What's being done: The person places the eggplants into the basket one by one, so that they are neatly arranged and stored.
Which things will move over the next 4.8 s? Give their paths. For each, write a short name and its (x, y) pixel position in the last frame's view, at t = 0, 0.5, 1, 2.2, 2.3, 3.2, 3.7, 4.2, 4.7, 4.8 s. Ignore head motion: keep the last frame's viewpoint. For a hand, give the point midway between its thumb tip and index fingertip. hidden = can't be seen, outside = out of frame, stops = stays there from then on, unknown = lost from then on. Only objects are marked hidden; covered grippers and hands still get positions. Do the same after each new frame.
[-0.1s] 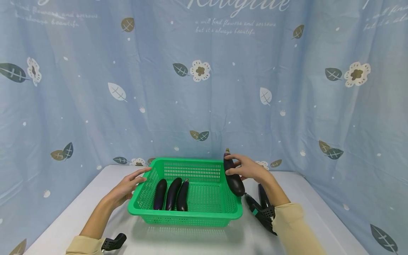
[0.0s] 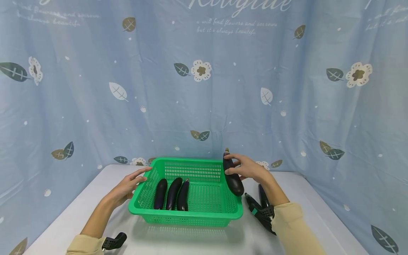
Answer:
thick purple eggplant: (232, 176) (224, 174) (216, 178) (202, 195) (201, 196) (198, 198) (196, 200) stops
right hand: (224, 165) (217, 165) (208, 169) (193, 187) (191, 188) (187, 192) (187, 195) stops

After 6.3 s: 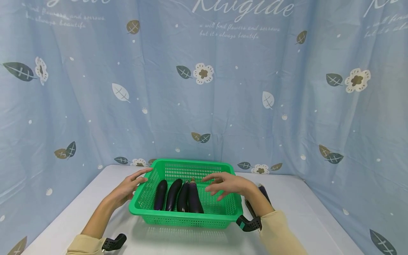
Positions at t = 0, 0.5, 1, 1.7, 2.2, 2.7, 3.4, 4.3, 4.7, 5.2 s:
slim dark eggplant: (265, 195) (265, 195) (265, 195) (265, 195) (265, 195) (265, 195) (267, 203) stops
right hand: (203, 187) (217, 184) (235, 182) (251, 186) (257, 186) (261, 189) (263, 196) stops

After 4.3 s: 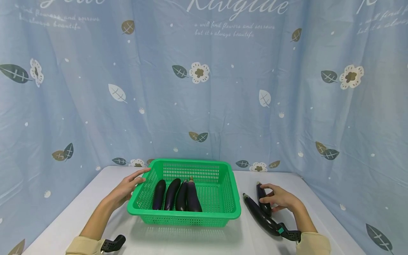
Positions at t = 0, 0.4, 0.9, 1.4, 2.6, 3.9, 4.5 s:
slim dark eggplant: (263, 200) (263, 199) (264, 199) (266, 196) (261, 189) (246, 187) (239, 184)
right hand: (261, 196) (261, 195) (262, 195) (264, 193) (258, 184) (243, 182) (238, 178)

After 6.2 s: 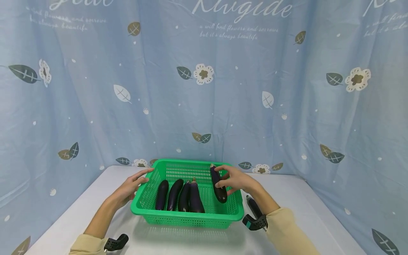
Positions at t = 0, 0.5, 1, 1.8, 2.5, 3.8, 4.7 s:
slim dark eggplant: (218, 184) (213, 188) (209, 192) (206, 199) stops
right hand: (213, 178) (208, 183) (203, 187) (199, 194) (196, 192) (199, 194) (207, 189)

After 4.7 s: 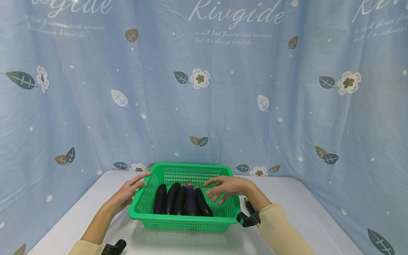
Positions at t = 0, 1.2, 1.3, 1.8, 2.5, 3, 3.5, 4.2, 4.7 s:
long glossy dark eggplant: (251, 208) (251, 208) (251, 208) (251, 208) (251, 208) (251, 208) (251, 208) (251, 208) (262, 218)
right hand: (204, 192) (227, 187) (229, 187) (241, 186) (251, 194) (254, 195) (259, 197) (256, 207) (253, 211)

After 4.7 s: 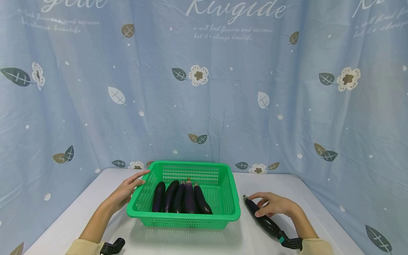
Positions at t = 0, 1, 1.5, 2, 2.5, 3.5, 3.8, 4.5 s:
long glossy dark eggplant: (262, 217) (262, 218) (263, 217) (263, 214) (263, 209) (258, 201) (255, 195) (245, 184)
right hand: (252, 209) (251, 211) (252, 210) (253, 206) (253, 199) (250, 190) (246, 183) (237, 172)

